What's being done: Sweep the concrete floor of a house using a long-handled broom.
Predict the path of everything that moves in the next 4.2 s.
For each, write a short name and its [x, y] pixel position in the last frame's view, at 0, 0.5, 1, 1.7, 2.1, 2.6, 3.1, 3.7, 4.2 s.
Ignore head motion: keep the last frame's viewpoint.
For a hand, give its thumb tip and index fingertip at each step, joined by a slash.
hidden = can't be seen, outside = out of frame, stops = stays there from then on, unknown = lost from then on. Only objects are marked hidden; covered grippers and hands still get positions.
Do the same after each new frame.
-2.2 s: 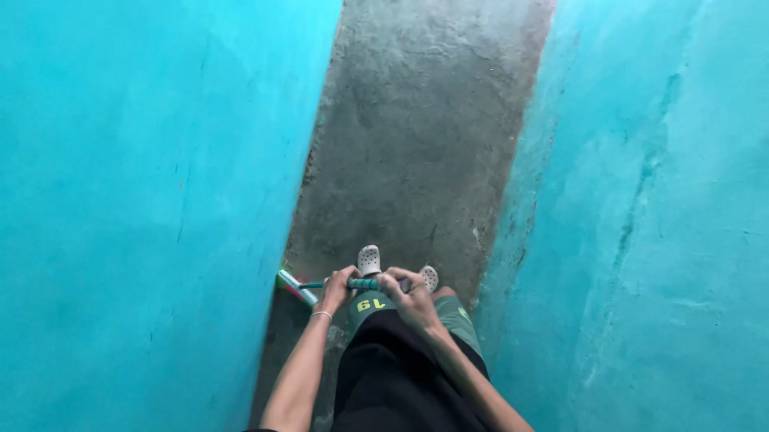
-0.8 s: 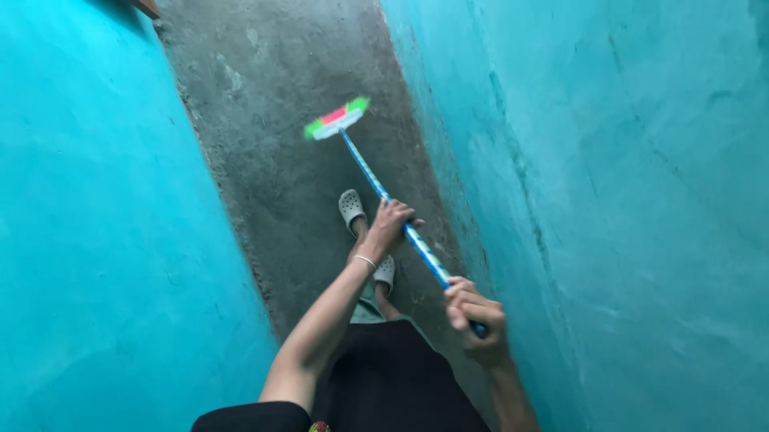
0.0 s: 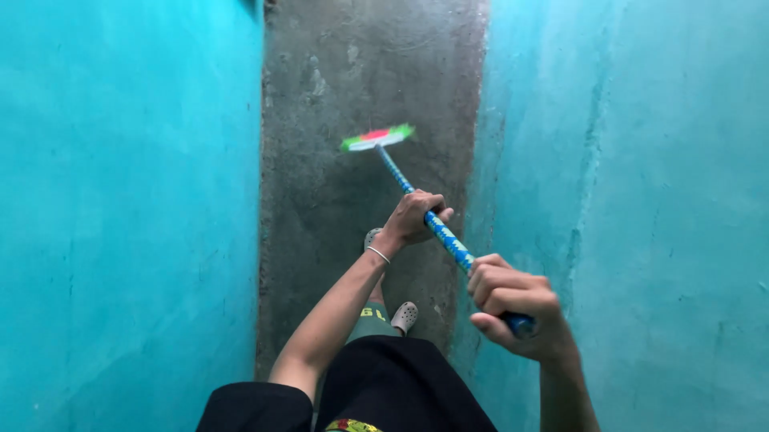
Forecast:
long-handled broom with blue handle and green-red bristles: [411, 193] [314, 257] [416, 116] [456, 39] [529, 35] outside outside outside outside
left hand: [452, 207]/[438, 208] [342, 247]/[345, 247] [435, 144]/[428, 134] [459, 86]/[452, 86] [544, 98]/[527, 104] [487, 24]/[478, 25] [493, 69]/[486, 68] outside outside
right hand: [469, 306]/[496, 310] [353, 261]/[353, 266] [424, 239]/[450, 236] [491, 134]/[500, 146] outside/[685, 39] [503, 8]/[503, 26] outside/[538, 21] outside outside

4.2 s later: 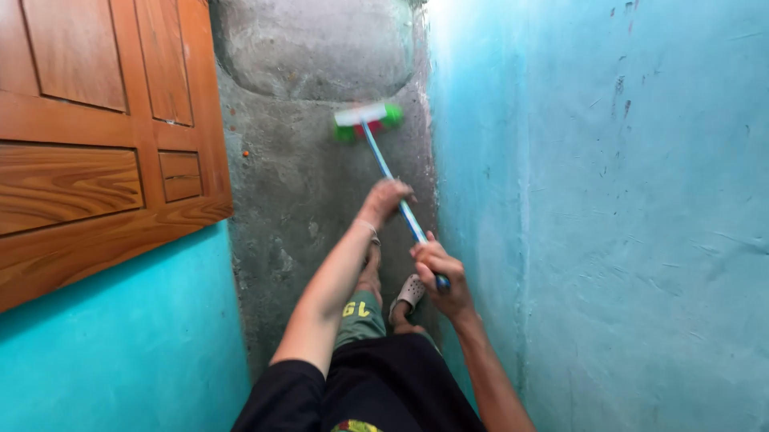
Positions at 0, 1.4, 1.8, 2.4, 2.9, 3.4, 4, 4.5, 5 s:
long-handled broom with blue handle and green-red bristles: [392, 184] [331, 203] [266, 217] outside [306, 1] outside outside outside outside
left hand: [404, 198]/[410, 200] [391, 211]/[395, 201] [299, 199]/[303, 196] outside [343, 37]/[346, 23] outside outside outside outside
right hand: [416, 263]/[420, 271] [463, 206]/[468, 231] [286, 173]/[287, 177] outside outside outside outside outside outside

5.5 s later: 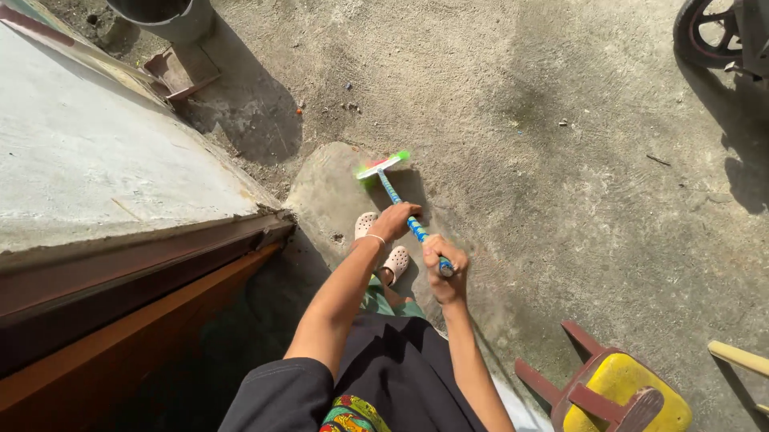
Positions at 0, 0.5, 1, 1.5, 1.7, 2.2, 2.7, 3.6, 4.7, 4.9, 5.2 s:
long-handled broom with blue handle and green-red bristles: [399, 204] [420, 65] [371, 8] outside outside outside outside outside outside [414, 32] [488, 138]
left hand: [415, 221]/[419, 217] [458, 110]/[459, 103] [413, 46]/[409, 47] [369, 4]/[364, 12] outside outside outside outside outside [380, 20]/[388, 28] [459, 119]/[455, 131]
right hand: [425, 246]/[430, 257] [459, 59]/[466, 85] outside/[417, 11] outside outside outside outside outside outside outside [493, 89]/[487, 79]

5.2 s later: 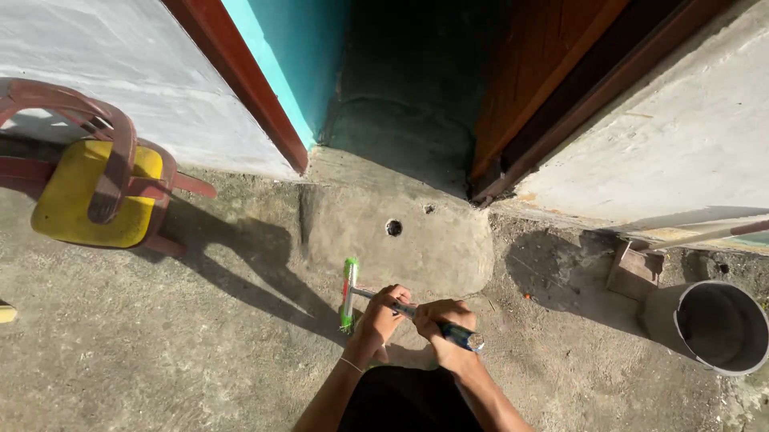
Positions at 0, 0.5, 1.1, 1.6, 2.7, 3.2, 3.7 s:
long-handled broom with blue handle and green-red bristles: [382, 299] [376, 145] outside outside outside outside outside
left hand: [408, 315]/[406, 301] [397, 176]/[396, 171] outside outside outside outside outside
right hand: [419, 320]/[427, 328] [395, 140]/[405, 141] outside outside outside unknown

